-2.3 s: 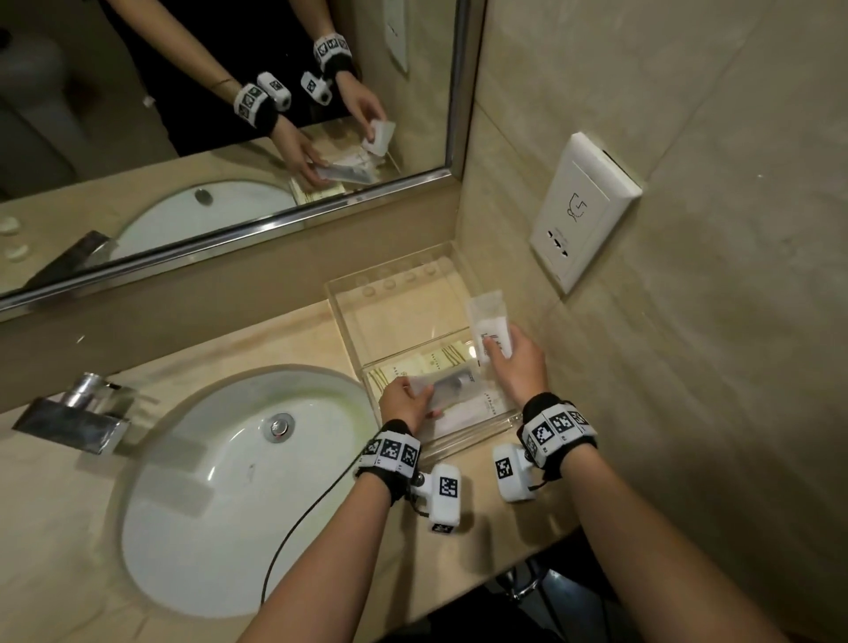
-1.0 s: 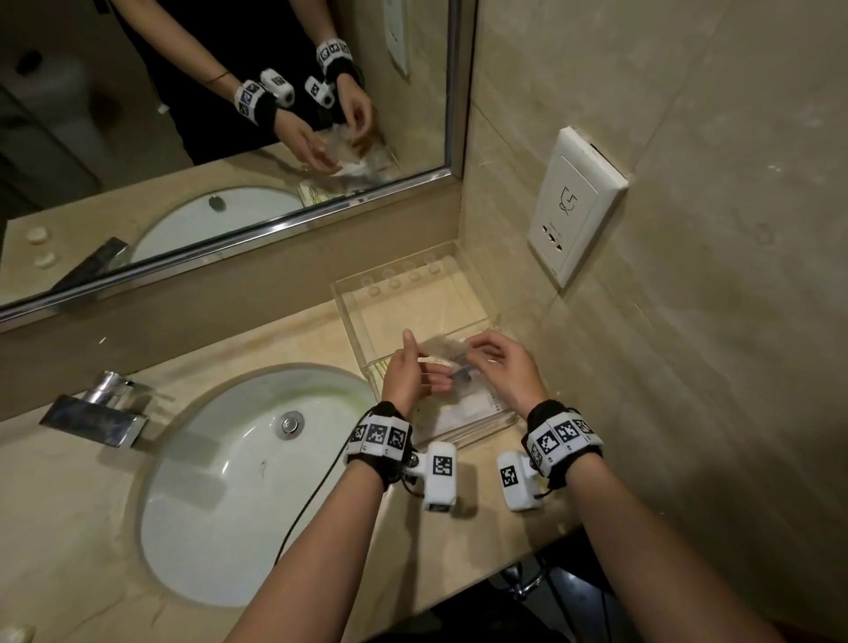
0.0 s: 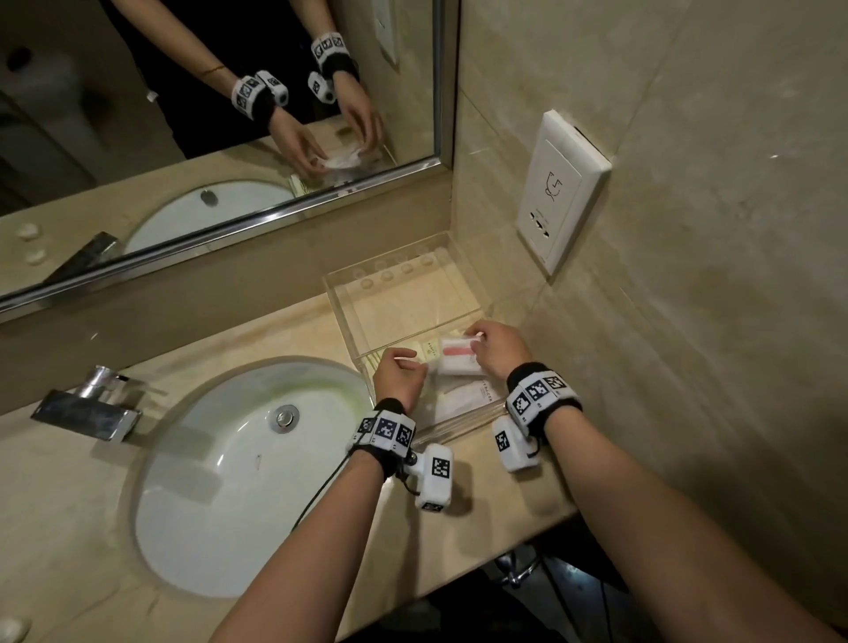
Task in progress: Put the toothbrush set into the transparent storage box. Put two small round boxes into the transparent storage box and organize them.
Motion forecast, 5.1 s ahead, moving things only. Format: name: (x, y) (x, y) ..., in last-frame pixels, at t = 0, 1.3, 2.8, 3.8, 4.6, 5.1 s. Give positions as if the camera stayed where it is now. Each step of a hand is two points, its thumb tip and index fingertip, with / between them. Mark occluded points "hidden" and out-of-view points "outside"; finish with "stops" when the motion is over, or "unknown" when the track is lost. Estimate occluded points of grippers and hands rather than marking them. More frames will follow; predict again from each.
small round white box: (11, 628) (11, 628) (11, 628) (12, 593) (332, 366) (433, 347)
small round white box: hidden hidden outside outside (260, 400) (378, 362)
left hand: (422, 366)/(416, 356) (426, 383)/(423, 366) (26, 630)/(26, 617) outside (288, 407)/(269, 383) (395, 374)/(383, 351)
right hand: (476, 343)/(465, 336) (463, 369)/(462, 353) (54, 569)/(59, 559) outside (321, 383)/(320, 362) (430, 352)/(435, 343)

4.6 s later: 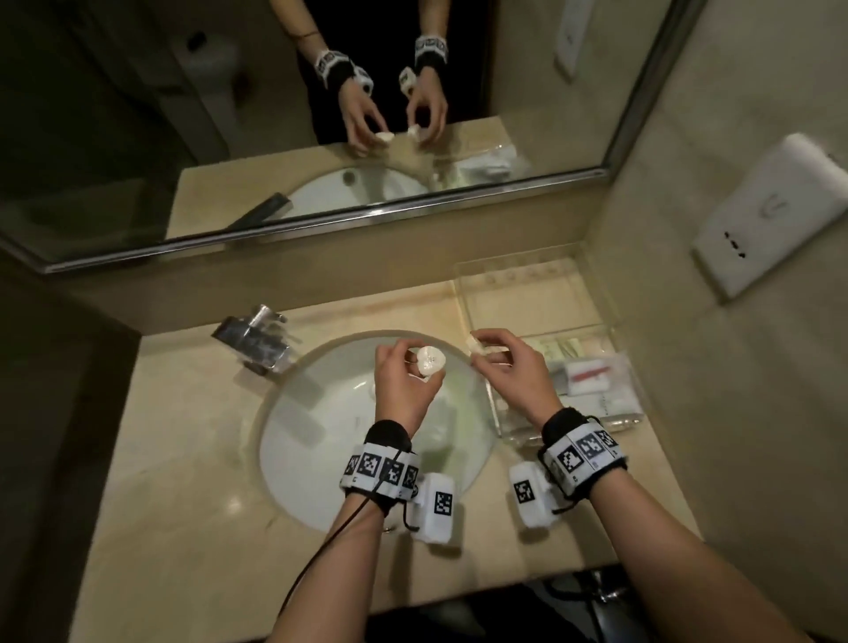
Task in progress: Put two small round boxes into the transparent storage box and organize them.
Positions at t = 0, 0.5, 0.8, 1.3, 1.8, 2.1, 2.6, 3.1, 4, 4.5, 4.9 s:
small round white box: (476, 346) (572, 347) (596, 346) (598, 339) (594, 343) (595, 344) hidden hidden hidden (600, 344) (600, 344)
small round white box: (429, 359) (529, 350) (536, 357) (534, 356) (530, 354) (531, 355) (570, 338) (581, 346) stops
left hand: (440, 373)/(427, 347) (537, 365)/(528, 342) (541, 373)/(536, 349) (538, 371)/(536, 348) (536, 369)/(533, 345) (540, 368)/(536, 345) (567, 359)/(558, 332) (558, 359)/(562, 346) (509, 365)/(516, 361) (546, 399)/(547, 368) (557, 398)/(560, 366)
right hand: (473, 358)/(473, 338) (569, 353)/(572, 345) (592, 352)/(600, 345) (598, 340)/(600, 336) (582, 358)/(595, 339) (587, 354)/(593, 340) (573, 348)/(578, 338) (589, 349)/(595, 346) (572, 342)/(586, 347) (567, 385)/(566, 361) (591, 396)/(598, 356)

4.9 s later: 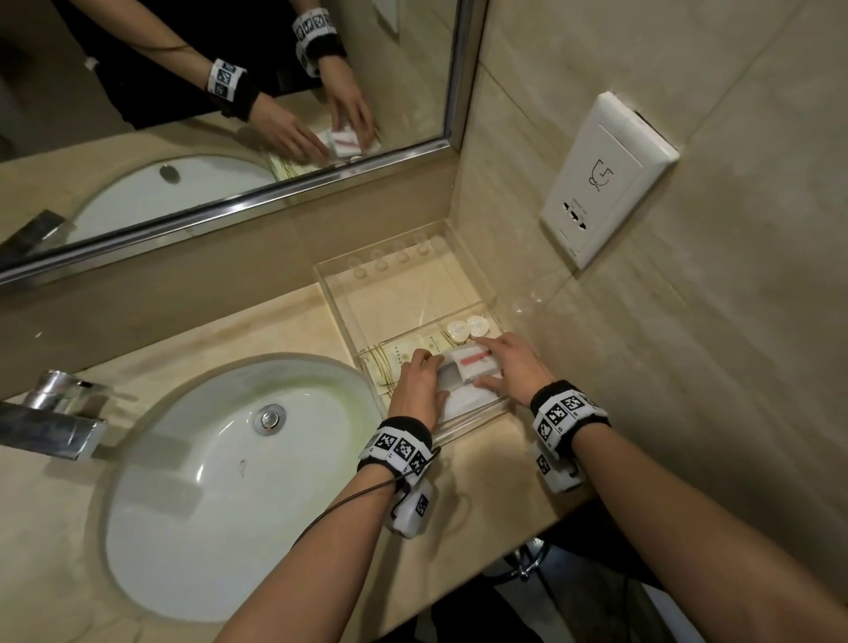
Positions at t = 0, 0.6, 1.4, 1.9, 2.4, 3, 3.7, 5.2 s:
small white packet with red stripe: (473, 361) (470, 354) (464, 355) (459, 368) (444, 369) (466, 365) (477, 371) (473, 369)
left hand: (444, 393)/(442, 358) (448, 355)/(461, 326) (436, 358)/(450, 327) (393, 392)/(400, 364) (401, 384)/(403, 360) (433, 388)/(428, 362) (453, 382)/(464, 365) (446, 398)/(469, 365)
right hand: (477, 382)/(478, 338) (483, 336)/(487, 337) (478, 354)/(474, 332) (465, 380)/(460, 356) (434, 388)/(435, 356) (474, 374)/(475, 375) (486, 374)/(489, 341) (499, 351)/(498, 343)

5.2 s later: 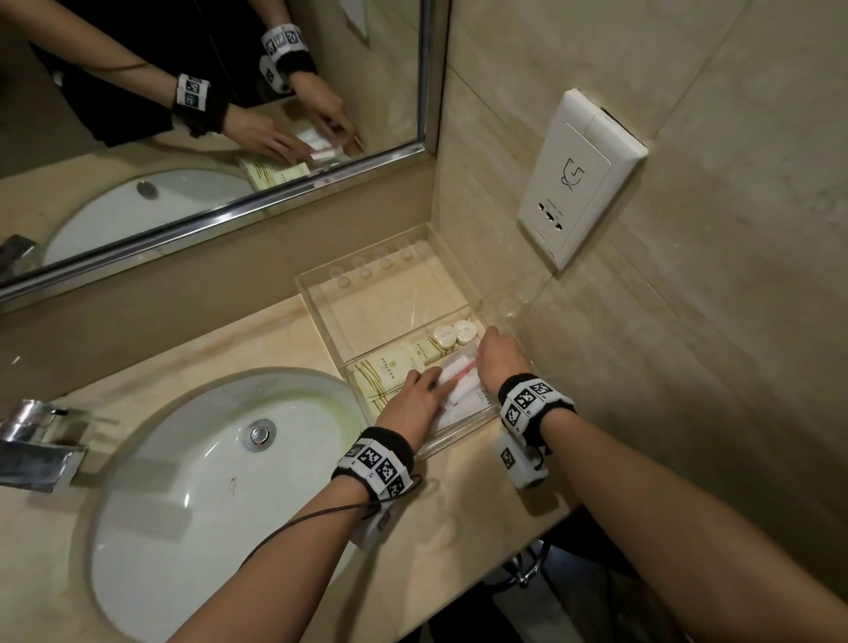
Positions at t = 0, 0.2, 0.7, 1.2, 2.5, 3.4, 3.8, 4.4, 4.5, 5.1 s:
left hand: (435, 407)/(456, 371) (439, 406)/(462, 366) (410, 407)/(421, 387) (420, 418)/(419, 408) (372, 420)/(392, 406) (368, 400)/(386, 374) (360, 423)/(348, 422) (390, 458)/(377, 451) (388, 458)/(377, 450) (375, 443)/(367, 429)
right hand: (487, 355)/(486, 346) (484, 364)/(488, 344) (479, 372)/(477, 351) (448, 391)/(449, 360) (422, 410)/(418, 399) (407, 395)/(403, 359) (463, 399)/(468, 399) (493, 403)/(497, 413) (492, 402)/(496, 409) (488, 393)/(493, 389)

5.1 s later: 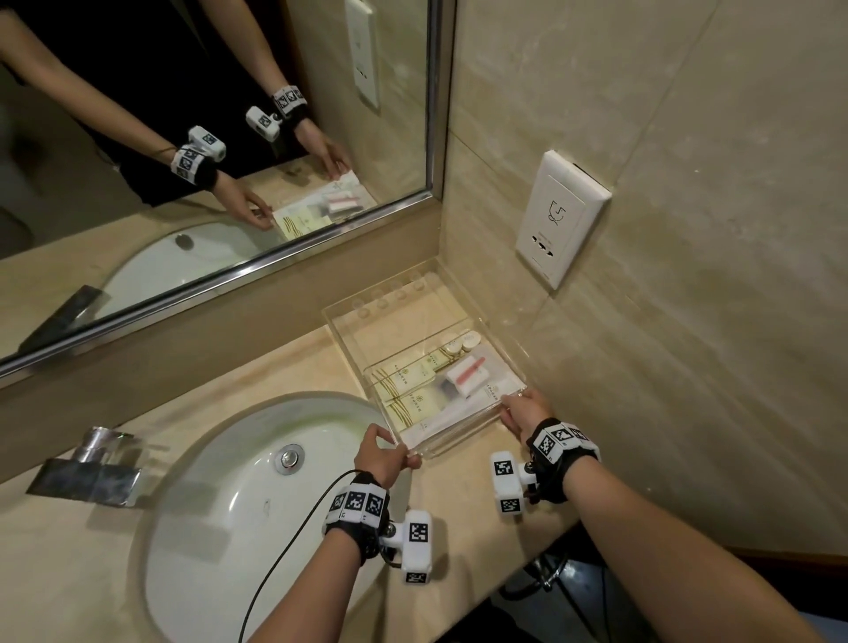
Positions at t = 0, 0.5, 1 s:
transparent storage box drawer: (443, 386) (422, 354) (420, 347)
left hand: (401, 454)/(394, 442) (388, 415)/(380, 414) (386, 420)/(383, 414)
right hand: (500, 406)/(505, 401) (480, 364)/(480, 365) (469, 369)/(474, 379)

